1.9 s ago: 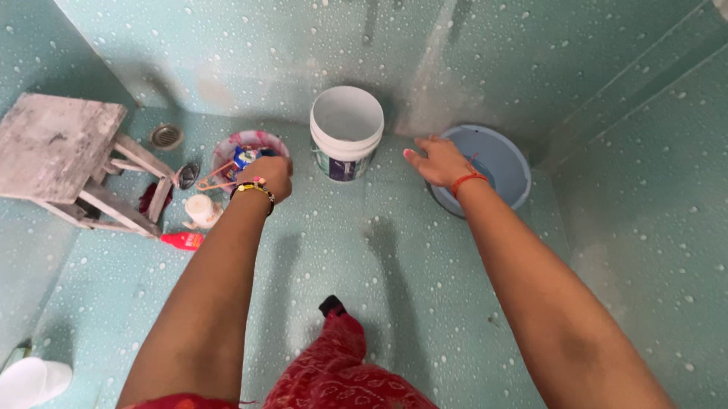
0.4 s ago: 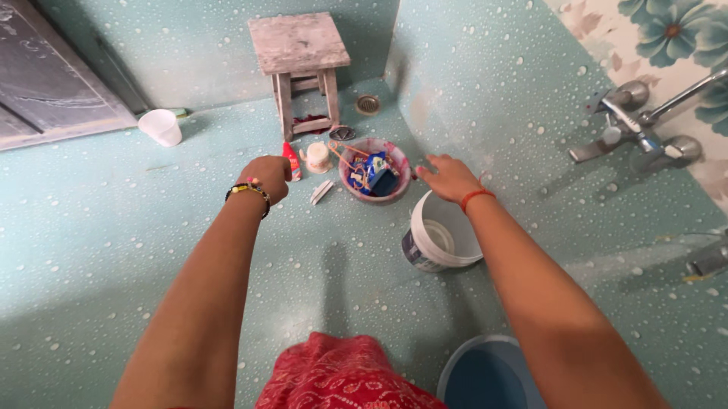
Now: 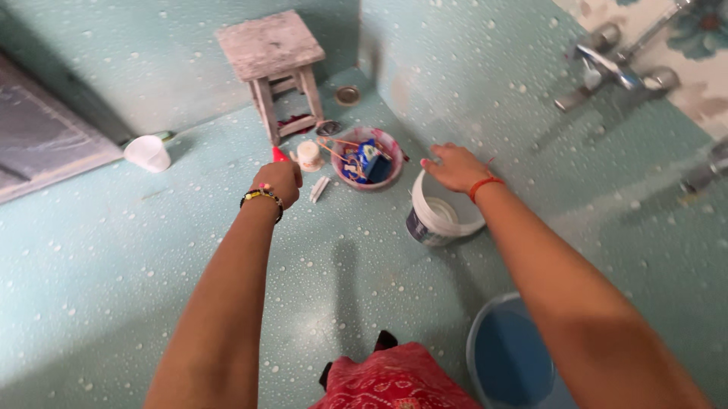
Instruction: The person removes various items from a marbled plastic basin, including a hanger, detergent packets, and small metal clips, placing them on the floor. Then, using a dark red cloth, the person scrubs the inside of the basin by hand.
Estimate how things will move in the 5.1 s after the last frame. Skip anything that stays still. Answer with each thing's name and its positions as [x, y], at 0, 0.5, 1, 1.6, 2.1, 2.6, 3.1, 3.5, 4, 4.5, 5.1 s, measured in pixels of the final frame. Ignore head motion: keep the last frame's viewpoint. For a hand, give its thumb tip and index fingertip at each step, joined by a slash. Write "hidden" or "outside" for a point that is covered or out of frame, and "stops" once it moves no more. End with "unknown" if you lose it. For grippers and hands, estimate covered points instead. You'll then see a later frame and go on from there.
left hand: [287, 188]/[295, 186] [321, 175]/[326, 171] [349, 149]/[356, 147] [326, 143]/[331, 139] [282, 142]/[290, 138] [294, 128]/[300, 125] [344, 125]/[348, 126] [328, 103]/[332, 101] [293, 72]/[295, 71] [273, 42]/[276, 42] [280, 75]/[286, 75]
right hand: [426, 163]/[435, 149] [481, 190]/[497, 175] [498, 164]/[509, 151] [458, 131]/[462, 120] [452, 146]/[461, 135] [454, 151]/[466, 144] [471, 167]/[486, 163] [465, 140]/[479, 136] [410, 70]/[415, 66] [361, 56]/[369, 52] [358, 86]/[366, 82]

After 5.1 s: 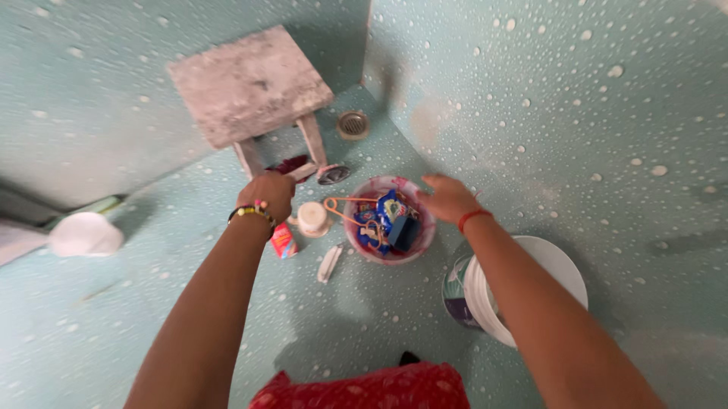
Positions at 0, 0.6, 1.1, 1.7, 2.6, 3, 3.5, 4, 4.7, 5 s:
blue plastic soap tray: [403, 232] [403, 232] [403, 232] [416, 233] [319, 237] [274, 250] [266, 265] [263, 264] [257, 273] [257, 273]
left hand: [280, 200]/[288, 193] [322, 227]/[326, 224] [346, 249]/[343, 249] [332, 258]/[330, 259] [320, 250]/[311, 247] [280, 264]/[273, 265] [271, 276]/[269, 275] [272, 282]/[271, 281] [312, 256]/[315, 249] [314, 260]/[316, 251]
right hand: [418, 194]/[425, 178] [424, 229]/[429, 219] [426, 237]/[432, 232] [403, 236]/[413, 233] [334, 250]/[330, 245] [314, 339]/[314, 338] [311, 270]/[312, 267] [381, 237]/[384, 233] [372, 234]/[369, 216] [368, 239]/[368, 230]

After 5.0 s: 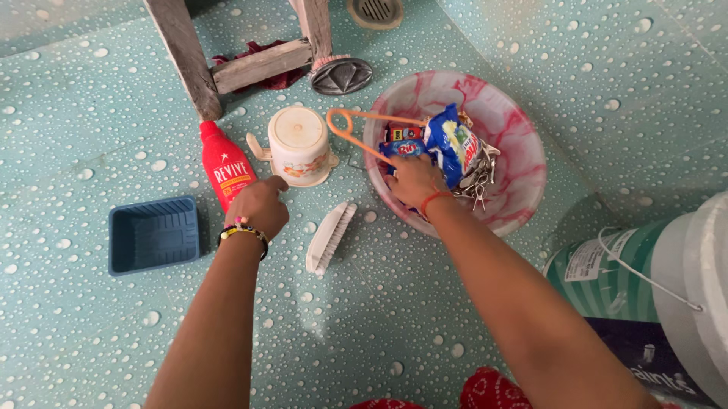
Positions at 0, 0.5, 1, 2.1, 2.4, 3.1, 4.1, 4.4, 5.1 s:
orange plastic hanger: [375, 140] [516, 73] [418, 115] [375, 94] [338, 72] outside [94, 138] [104, 150] [104, 150]
white and blue detergent packet: [453, 144] [480, 127] [500, 168] [500, 168] [500, 168] [500, 168] [500, 168] [500, 168] [491, 175]
left hand: [276, 205]/[283, 188] [289, 172]/[295, 164] [305, 154]/[304, 139] [300, 141]/[297, 144] [232, 143]/[252, 160] outside [145, 161]/[153, 165] [187, 156]/[188, 154] [336, 180]/[346, 176]
right hand: [391, 178]/[392, 162] [497, 116]/[497, 108] [432, 148]/[431, 150] [438, 133]/[429, 129] [409, 115]/[399, 105] [330, 129]/[325, 120] outside outside [509, 175]/[541, 159]

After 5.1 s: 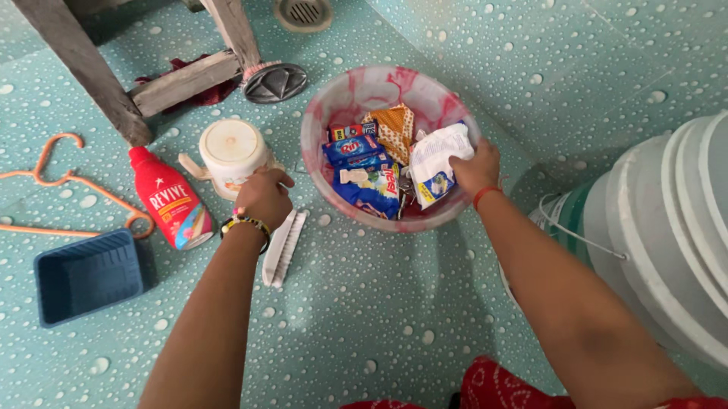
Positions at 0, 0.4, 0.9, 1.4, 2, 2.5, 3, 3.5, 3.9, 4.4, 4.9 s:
white and blue detergent packet: [439, 164] [435, 171] [385, 129] [189, 195] [31, 279] [53, 203] stops
blue Wheel detergent packet: [369, 189] [369, 189] [369, 189] [369, 189] [369, 189] [369, 189] [369, 189] [371, 193] [361, 184] [376, 140] [221, 198]
left hand: [278, 193]/[289, 186] [280, 198]/[286, 191] [319, 165]/[298, 151] [157, 200]/[144, 179] outside [62, 220]/[59, 211] [188, 207]/[187, 198] [245, 198]/[239, 192] [246, 198]/[241, 189] [308, 149]/[299, 162] [173, 214]/[196, 201]
right hand: [451, 162]/[477, 142] [444, 172]/[463, 161] [411, 112]/[419, 114] [260, 179]/[258, 168] [281, 176]/[283, 175] [323, 175]/[321, 176] [385, 165]/[388, 160] [377, 191]/[386, 192] [379, 180]/[380, 182] [414, 116]/[416, 117] [260, 162]/[215, 199]

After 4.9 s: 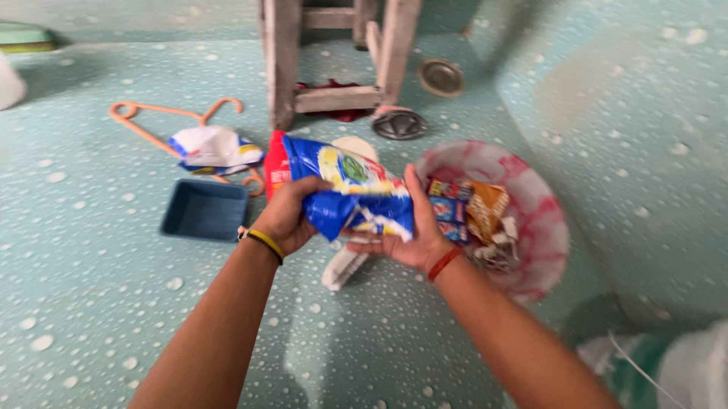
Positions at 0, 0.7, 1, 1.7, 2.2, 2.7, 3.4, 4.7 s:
blue plastic soap tray: [206, 210] [206, 210] [198, 245] [183, 252] stops
blue Wheel detergent packet: [350, 191] [293, 183] [277, 177] [142, 176] [160, 194] stops
blue Rin soap bar: [445, 209] [445, 209] [445, 209] [445, 209] [445, 209] [445, 209] [436, 203] [380, 159]
left hand: [328, 185]/[341, 183] [195, 236]/[208, 217] [210, 279]/[224, 271] [127, 255]/[138, 247] [140, 263]/[149, 251] [218, 204]/[208, 185] [357, 197]/[356, 189] [248, 229]/[247, 221]
right hand: [411, 173]/[361, 187] [300, 184]/[304, 159] [280, 175]/[284, 154] [137, 163]/[142, 149] [171, 159]/[182, 165] [321, 189]/[320, 183] [444, 220]/[447, 184] [376, 179]/[380, 158]

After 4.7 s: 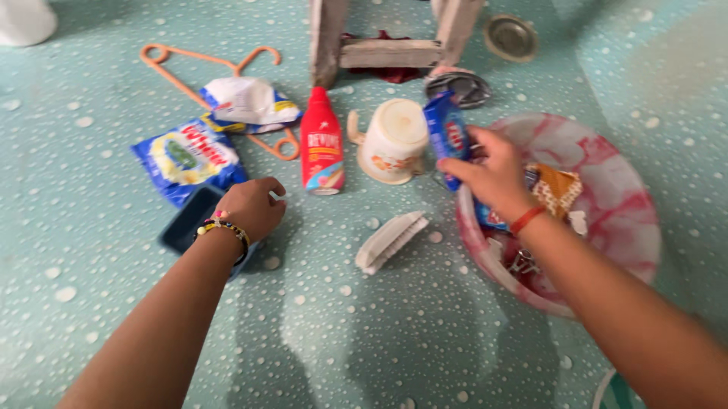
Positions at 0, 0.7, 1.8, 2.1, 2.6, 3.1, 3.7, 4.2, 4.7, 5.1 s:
blue Rin soap bar: [448, 136] [175, 182] [116, 236] [127, 239] stops
blue Rin soap bar: [490, 216] [490, 216] [490, 216] [490, 216] [490, 216] [490, 216] [490, 216] [500, 214] [515, 166] [362, 210]
left hand: [281, 206]/[280, 195] [116, 262]/[117, 250] [45, 289]/[47, 280] [75, 258]/[79, 248] [302, 197]/[303, 186] [433, 206]/[435, 203] [411, 206]/[412, 205] [387, 208]/[391, 204] [403, 191]/[388, 179] [371, 189]/[348, 171]
right hand: [444, 163]/[451, 136] [176, 212]/[179, 168] [108, 258]/[93, 219] [148, 200]/[141, 191] [369, 187]/[363, 172] [486, 195]/[483, 184] [497, 242]/[503, 198] [494, 244]/[509, 206] [495, 191]/[529, 155] [369, 237]/[368, 181]

